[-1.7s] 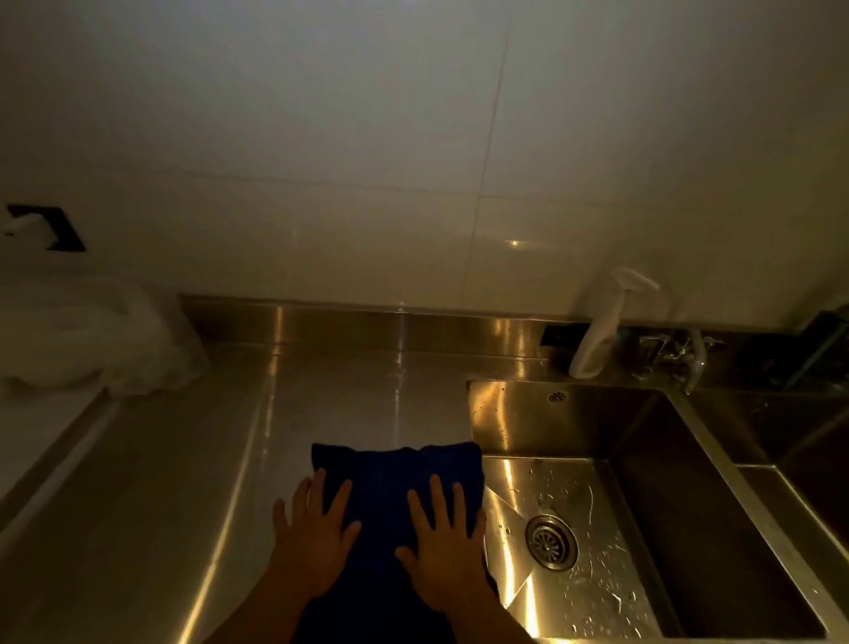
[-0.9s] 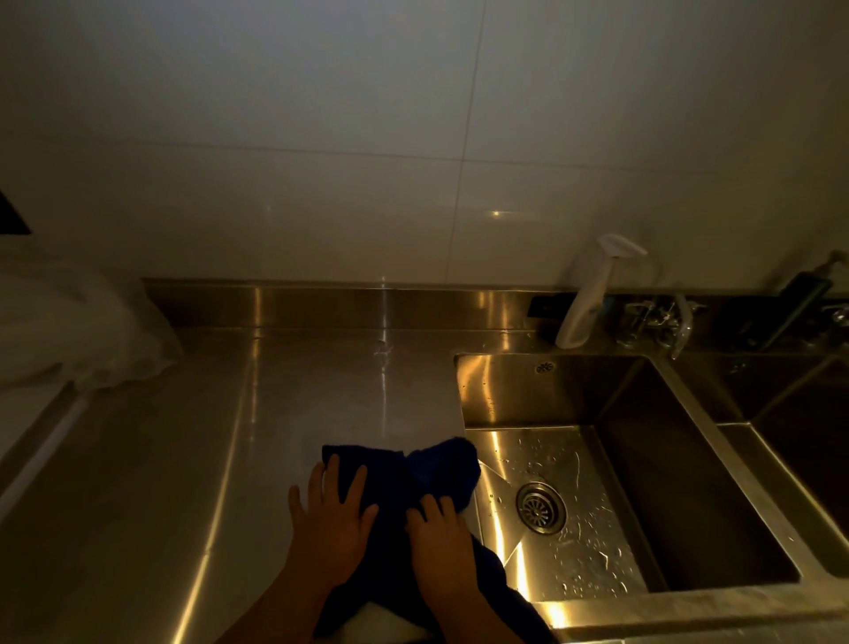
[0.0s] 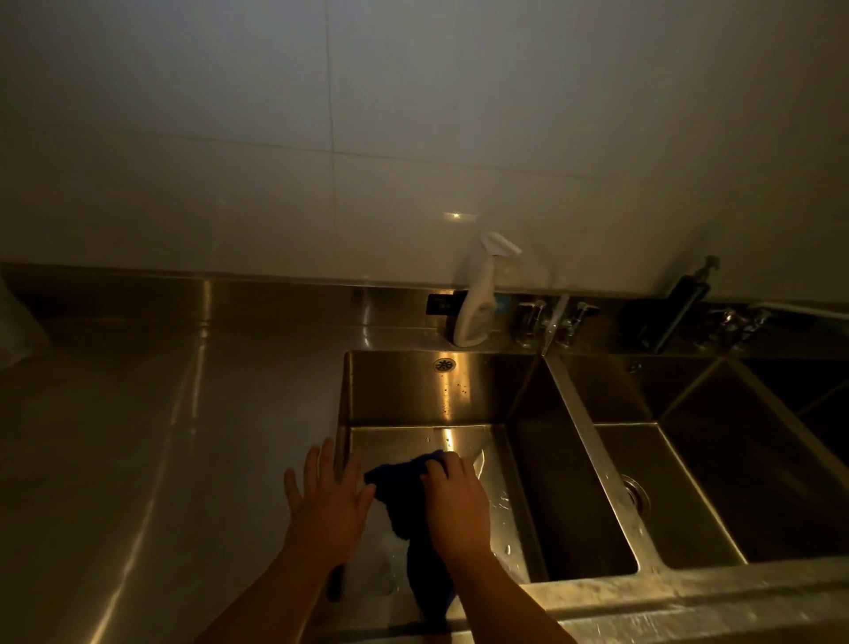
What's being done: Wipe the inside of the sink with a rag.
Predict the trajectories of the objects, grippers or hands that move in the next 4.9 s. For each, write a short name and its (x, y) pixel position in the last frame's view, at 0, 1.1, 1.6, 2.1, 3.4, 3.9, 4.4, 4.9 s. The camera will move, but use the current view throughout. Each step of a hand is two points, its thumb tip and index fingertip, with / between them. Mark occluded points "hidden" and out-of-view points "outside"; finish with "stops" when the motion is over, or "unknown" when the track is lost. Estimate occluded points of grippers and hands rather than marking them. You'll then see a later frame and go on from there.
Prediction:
blue rag: (418, 511) hidden hidden (480, 521) (482, 514) (478, 440) (417, 447) (378, 441)
left hand: (370, 481)/(354, 442) (412, 476)/(393, 454) unknown

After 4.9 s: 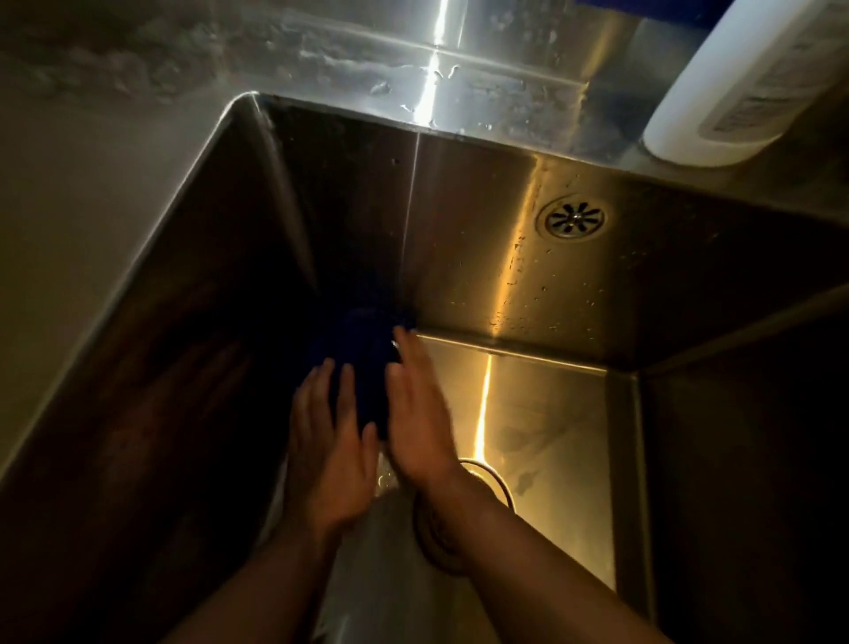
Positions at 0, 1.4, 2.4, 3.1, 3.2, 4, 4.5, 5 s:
blue rag: (361, 365) (327, 632) (372, 388) (343, 634) (350, 637) (611, 612) (580, 582) (579, 409)
left hand: (370, 419)/(344, 370) outside/(365, 628) (397, 425)/(403, 365) outside outside (498, 553)/(495, 502) (372, 492)/(354, 446) (370, 497)/(359, 445)
right hand: (394, 360)/(398, 327) (540, 498)/(559, 453) (541, 496)/(562, 448) (545, 523)/(562, 456) (543, 527)/(552, 462) (526, 559)/(581, 514) (487, 627)/(550, 542) (527, 408)/(570, 366)

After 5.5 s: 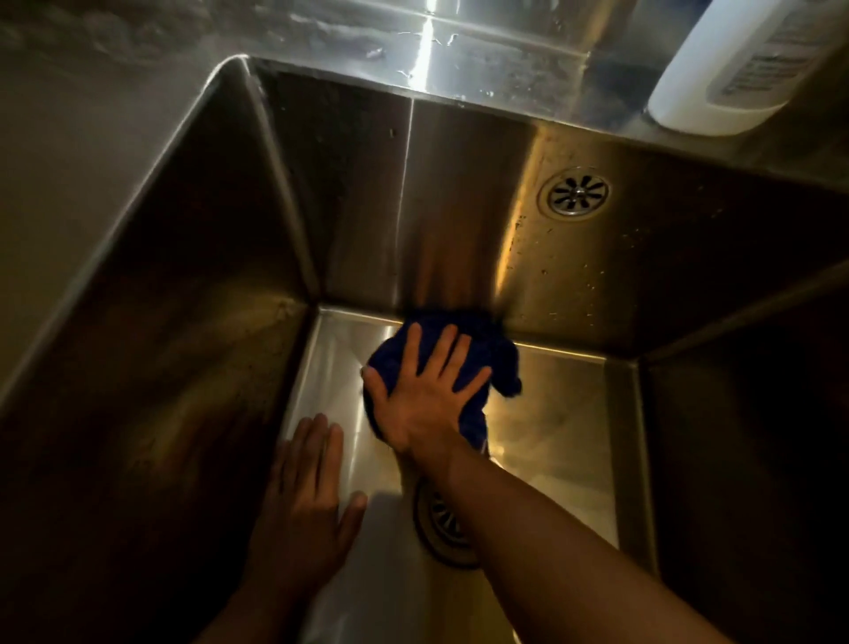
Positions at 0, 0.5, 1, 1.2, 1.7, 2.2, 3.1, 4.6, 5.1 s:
blue rag: (442, 374) (345, 356) (358, 406) (350, 513) (328, 637) (354, 621) (389, 373) outside (578, 444)
left hand: (362, 486)/(334, 436) (355, 423)/(333, 393) (376, 448)/(377, 383) (351, 574)/(379, 488) outside outside/(398, 579) (413, 397)/(414, 341) (373, 507)/(380, 466) (361, 476)/(356, 422)
right hand: (371, 365)/(421, 324) (337, 341)/(350, 287) (552, 476)/(561, 426) (545, 478)/(559, 429) (534, 494)/(555, 435) (531, 492)/(558, 435) (534, 492)/(557, 434) outside/(501, 579) (516, 444)/(545, 380)

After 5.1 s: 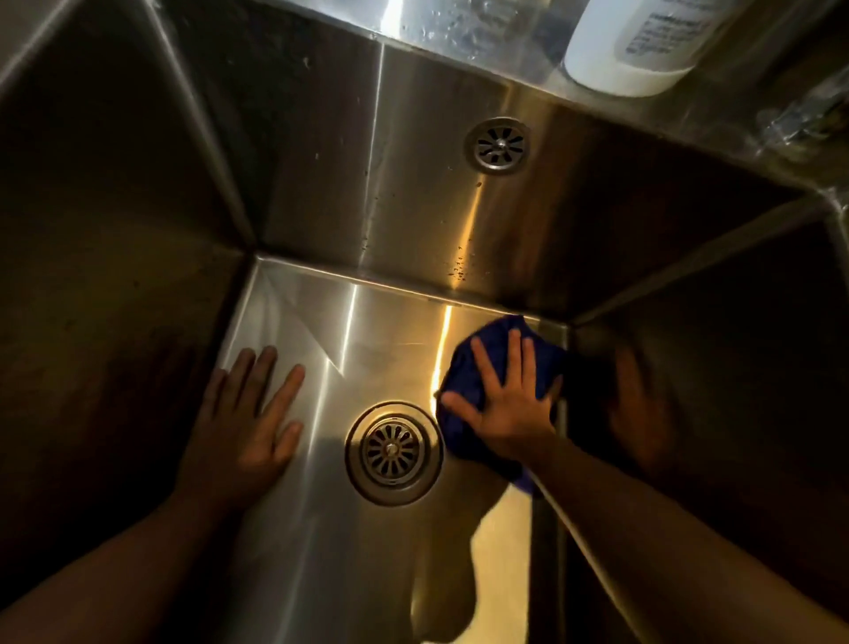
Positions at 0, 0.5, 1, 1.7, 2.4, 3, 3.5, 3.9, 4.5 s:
blue rag: (504, 396) (473, 546) (345, 568) (469, 558) (403, 435) (409, 468) (282, 538) (279, 545) (291, 508)
left hand: (296, 423)/(293, 372) (296, 417)/(294, 369) (297, 416)/(294, 366) (293, 420)/(293, 369) (293, 413)/(294, 364) (292, 413)/(293, 362) (246, 360)/(258, 352) (273, 632)/(274, 476) (295, 576)/(305, 459)
right hand: (447, 395)/(480, 336) (433, 619)/(424, 522) outside/(274, 569) (431, 638)/(414, 554) (356, 456)/(363, 408) (361, 468)/(382, 430) (283, 500)/(329, 439) (477, 480)/(508, 428) (453, 536)/(490, 467)

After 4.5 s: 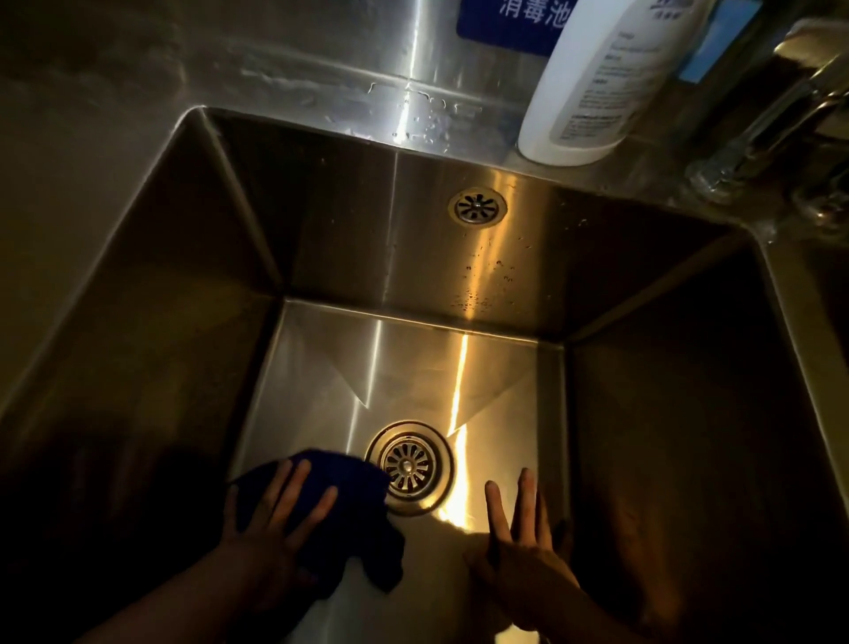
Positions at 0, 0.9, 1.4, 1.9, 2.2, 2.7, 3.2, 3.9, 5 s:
blue rag: (318, 520) (462, 368) (517, 428) (448, 582) (270, 562) (464, 555) (503, 518) (410, 446) (487, 534)
left hand: (324, 582)/(330, 477) (443, 354)/(437, 327) (337, 414)/(329, 375) (324, 415)/(322, 373) (323, 415)/(319, 372) (323, 414)/(320, 371) (323, 415)/(320, 372) (323, 416)/(320, 372) (359, 464)/(345, 442)
right hand: (466, 547)/(497, 481) (438, 432)/(460, 381) (491, 464)/(503, 420) (460, 616)/(427, 597) (284, 636)/(262, 603) (467, 641)/(441, 571) (473, 593)/(473, 517) (388, 501)/(388, 454) (527, 555)/(561, 527)

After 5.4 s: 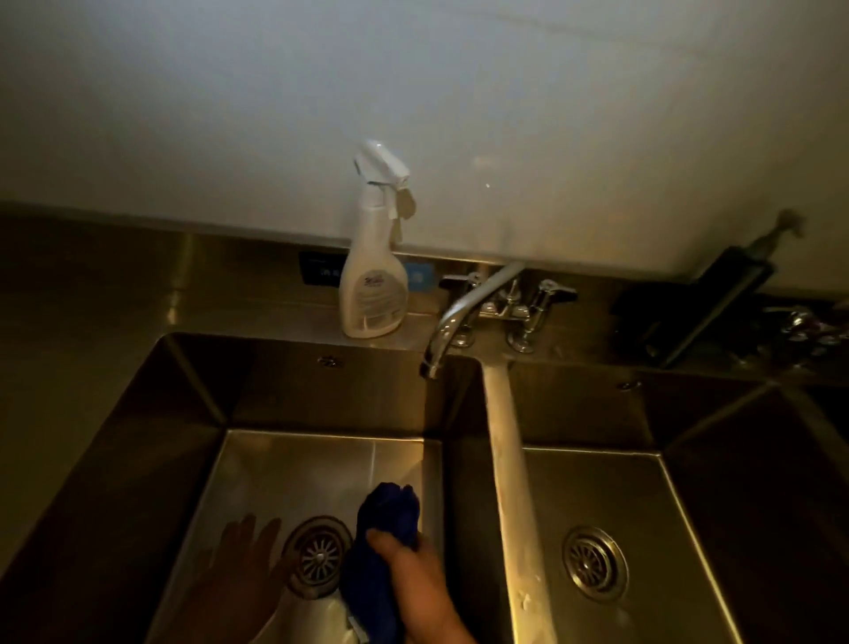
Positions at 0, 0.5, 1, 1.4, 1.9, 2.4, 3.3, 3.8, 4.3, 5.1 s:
blue rag: (381, 555) (625, 559) (825, 588) (763, 589) outside (691, 630) (669, 583) outside (640, 477) (554, 479)
left hand: (290, 544)/(275, 508) (460, 502)/(433, 442) (703, 533)/(652, 457) (631, 547)/(594, 505) (566, 544)/(539, 516) (549, 542)/(522, 513) (541, 539)/(523, 506) (538, 541)/(522, 503) (539, 540)/(521, 504) (526, 515)/(503, 491)
right hand: (363, 541)/(371, 528) (614, 533)/(605, 489) (809, 569)/(803, 526) (750, 581)/(754, 563) (718, 632)/(668, 615) outside/(662, 586) (655, 609)/(641, 551) outside/(668, 616) (623, 479)/(633, 451) (531, 476)/(548, 449)

